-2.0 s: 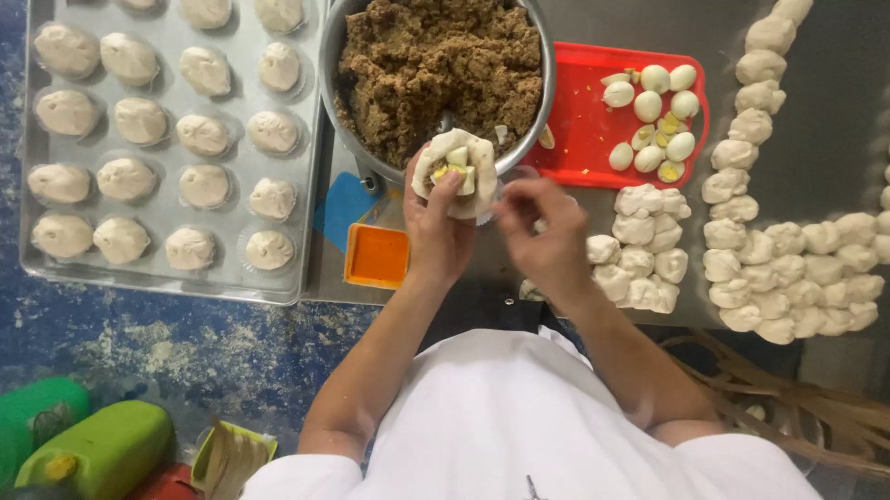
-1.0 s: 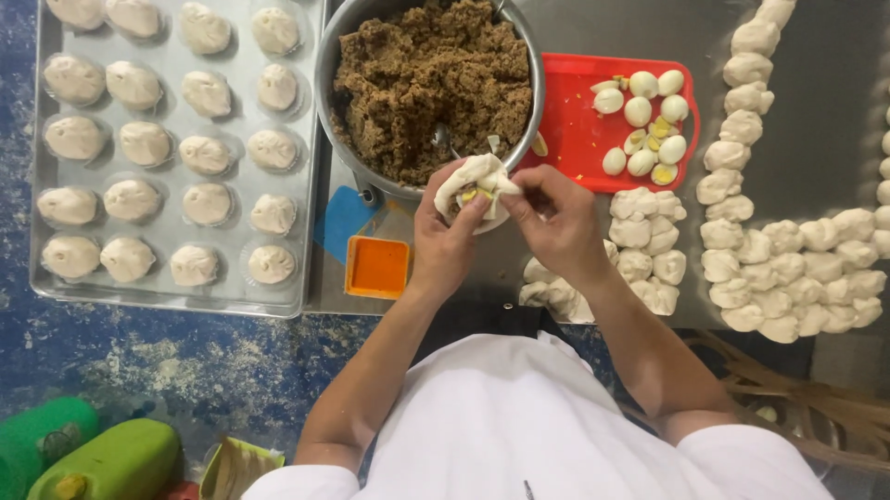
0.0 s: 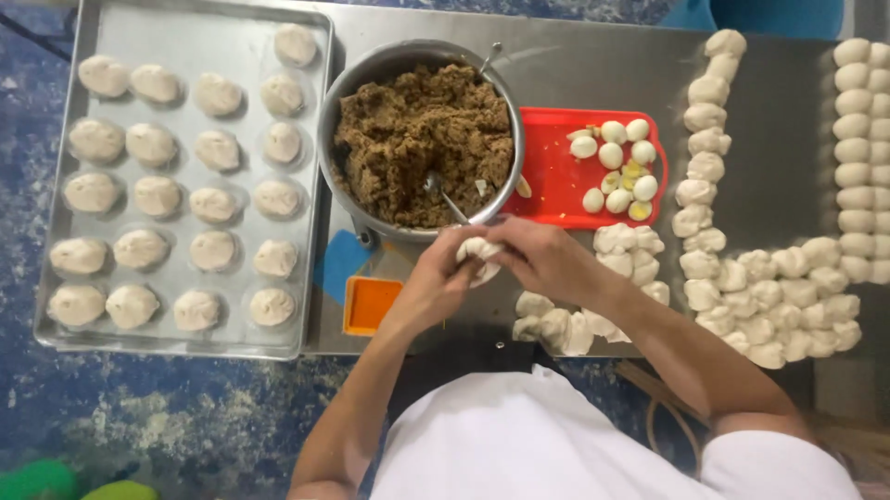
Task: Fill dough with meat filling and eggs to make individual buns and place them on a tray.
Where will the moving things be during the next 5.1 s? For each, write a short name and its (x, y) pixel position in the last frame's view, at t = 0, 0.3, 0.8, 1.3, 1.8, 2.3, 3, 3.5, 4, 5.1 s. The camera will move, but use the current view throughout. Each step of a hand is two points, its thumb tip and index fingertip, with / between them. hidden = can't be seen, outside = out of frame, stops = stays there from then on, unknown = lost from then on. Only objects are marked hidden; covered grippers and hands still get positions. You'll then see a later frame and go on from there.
filled dough bun: (478, 258) (476, 247) (483, 250) (486, 244) (473, 243) (475, 246) (473, 249) (469, 254) (469, 301) (461, 274)
left hand: (478, 260)/(487, 233) (477, 252)/(445, 187) (476, 259)/(485, 222) (468, 238)/(481, 224) (450, 228)/(471, 224) (454, 217)/(473, 210) (453, 227)/(481, 218) (432, 216)/(476, 212) (442, 264)/(480, 271) (437, 274)/(457, 283)
right hand: (493, 262)/(486, 238) (497, 260)/(494, 241) (491, 257)/(494, 246) (494, 256)/(497, 231) (489, 246)/(492, 228) (494, 247)/(493, 238) (484, 249)/(487, 240) (495, 261)/(488, 258) (468, 328)/(472, 274) (465, 286)/(465, 256)

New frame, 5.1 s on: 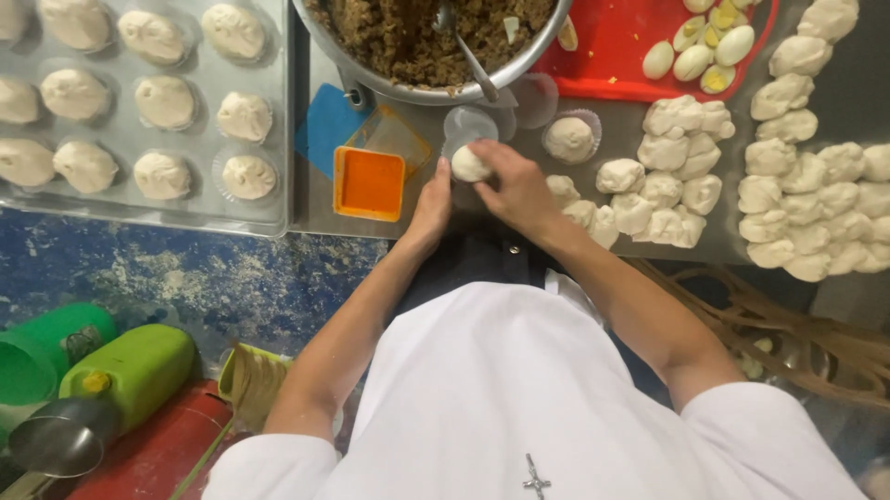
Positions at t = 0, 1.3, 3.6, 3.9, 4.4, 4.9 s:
filled dough bun: (470, 162) (664, 175) hidden hidden hidden hidden
dough piece for a bun: (559, 190) (559, 190) (559, 190) (609, 138) (584, 132) (568, 68)
left hand: (442, 161)/(467, 172) (453, 63)/(464, 38) unknown
right hand: (473, 180)/(475, 141) (672, 178)/(673, 159) (678, 103)/(682, 88) (592, 150)/(605, 131) (597, 152)/(603, 78) (530, 50)/outside

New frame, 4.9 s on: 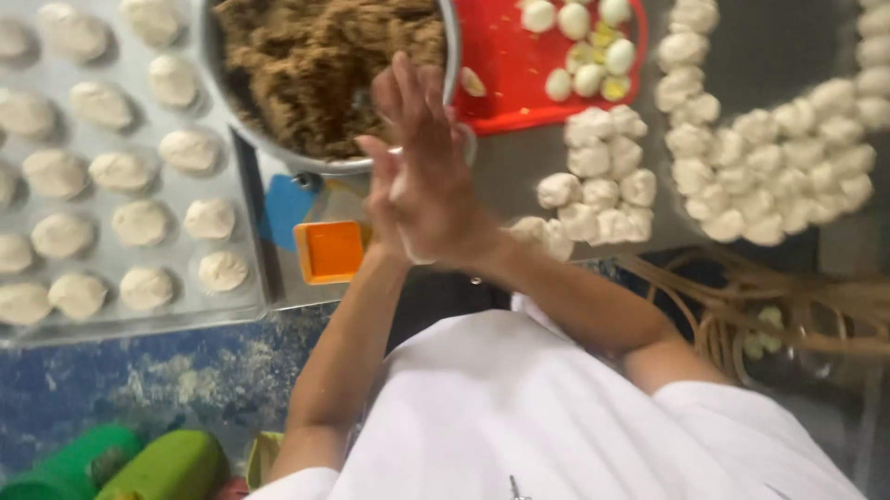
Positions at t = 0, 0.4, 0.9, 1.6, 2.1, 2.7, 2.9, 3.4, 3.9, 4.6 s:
dough piece for a bun: (409, 208) (374, 265) (375, 248) (317, 221) (342, 121) (301, 182) (339, 191) (390, 178) (357, 201) (341, 201)
metal spoon: (362, 101) (362, 101) (395, 138) (398, 144) (344, 126) (404, 133) stops
boiled egg slice: (473, 82) (473, 82) (473, 82) (473, 82) (473, 82) (465, 111) (462, 121) (454, 147) (379, 192) (387, 191)
left hand: (357, 154)/(420, 101) (382, 212)/(416, 179) (382, 241)/(403, 233) (343, 227)/(336, 207) (328, 126)/(350, 106) (314, 192)/(313, 167) (353, 199)/(351, 175) (389, 170)/(402, 153) (390, 187)/(394, 164) (393, 197)/(377, 159)
right hand: (391, 187)/(400, 105) (445, 249)/(444, 237) (414, 139)/(428, 136) (422, 141)/(414, 138) (420, 162)/(396, 134) (463, 107)/(462, 103) (492, 104)/(495, 85) (466, 129)/(467, 118) (411, 208)/(401, 188) (417, 212)/(422, 181)

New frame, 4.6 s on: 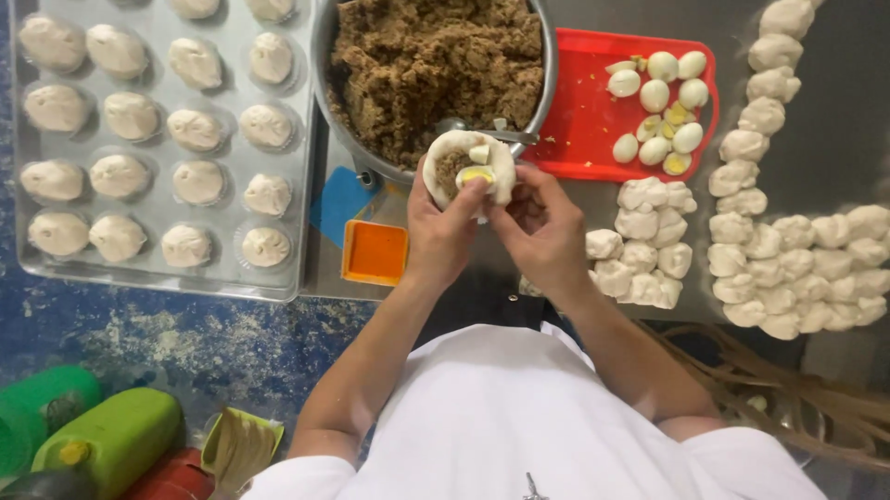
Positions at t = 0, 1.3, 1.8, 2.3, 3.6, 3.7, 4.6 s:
dough piece for a bun: (469, 171) (508, 206) (510, 187) (495, 185) (497, 205) (499, 207) (498, 231)
left hand: (479, 184)/(465, 147) (505, 215)/(517, 175) (498, 197)/(499, 156) (484, 223)/(481, 152) (461, 181)/(507, 175) (464, 185)/(506, 180) (460, 181)/(515, 206)
right hand: (497, 202)/(508, 174) (511, 216)/(520, 190) (518, 199)/(528, 174) (519, 202)/(516, 181) (515, 208)/(518, 194) (514, 212)/(515, 201) (499, 240)/(492, 211)

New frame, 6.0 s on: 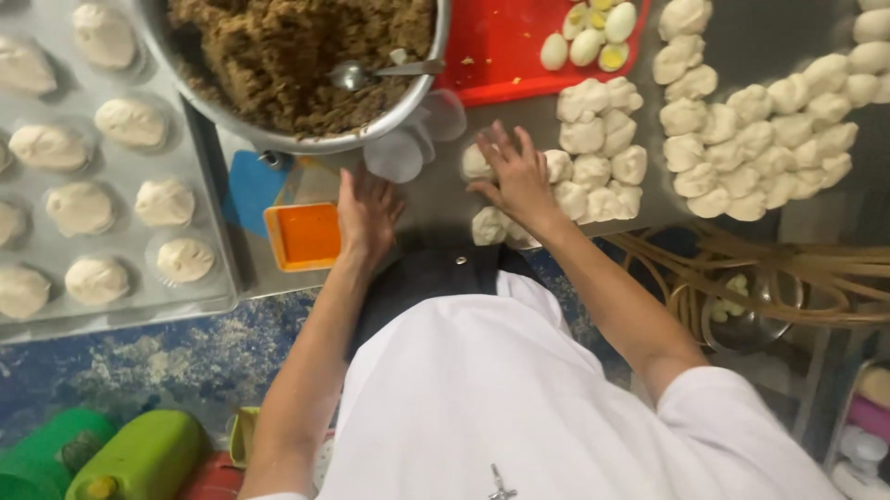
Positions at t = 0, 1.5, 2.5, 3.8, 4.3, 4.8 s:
dough piece for a bun: (480, 162) hidden (461, 177) stops
dough piece for a bun: hidden (376, 231) (330, 234) (325, 89) (260, 151) (308, 109)
metal spoon: (385, 71) (385, 71) (348, 53) (334, 86) (365, 114) (324, 100)
left hand: (341, 171)/(365, 157) (295, 151)/(385, 94) (306, 221)/(328, 210) (291, 85)/(319, 71) (250, 139)/(253, 121) (273, 98)/(299, 82)
right hand: (478, 178)/(487, 133) (397, 215)/(380, 158) (378, 71)/(384, 69) (388, 125)/(366, 93) (386, 122)/(377, 113) (383, 145)/(358, 110)

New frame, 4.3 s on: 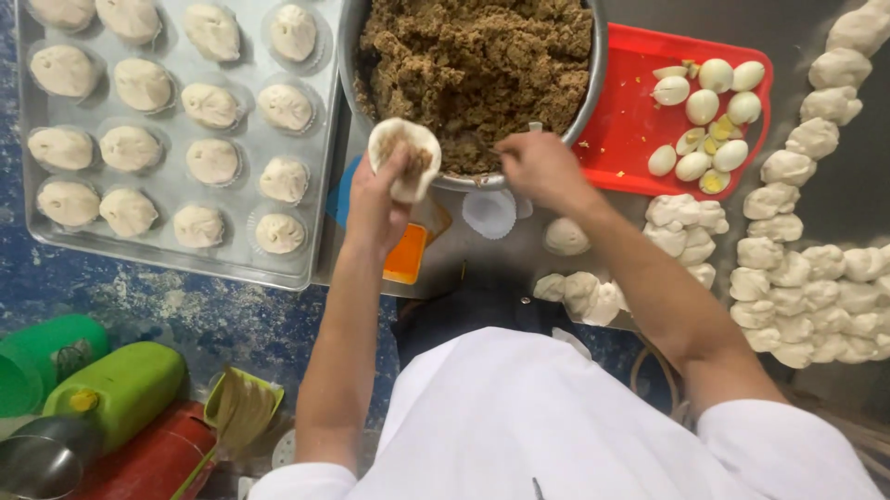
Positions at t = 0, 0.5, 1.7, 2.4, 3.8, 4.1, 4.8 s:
dough piece for a bun: (405, 158) (457, 134) (471, 151) (471, 143) (454, 165) (449, 162) (483, 162)
metal spoon: (489, 147) (476, 133) (537, 148) (539, 132) (556, 149) stops
peeled boiled egg: (670, 90) (670, 90) (670, 90) (670, 90) (610, 126) (605, 130) (596, 129)
left hand: (404, 147)/(406, 130) (433, 117)/(457, 109) (476, 133)/(475, 124) (479, 139)/(474, 119) (458, 156)/(455, 142) (455, 154)/(451, 141) (468, 152)/(480, 132)
right hand: (511, 162)/(502, 151) (515, 186)/(508, 151) (553, 194)/(548, 159) (562, 187)/(558, 152) (597, 138)/(614, 108) (606, 137)/(621, 115) (622, 149)/(623, 126)

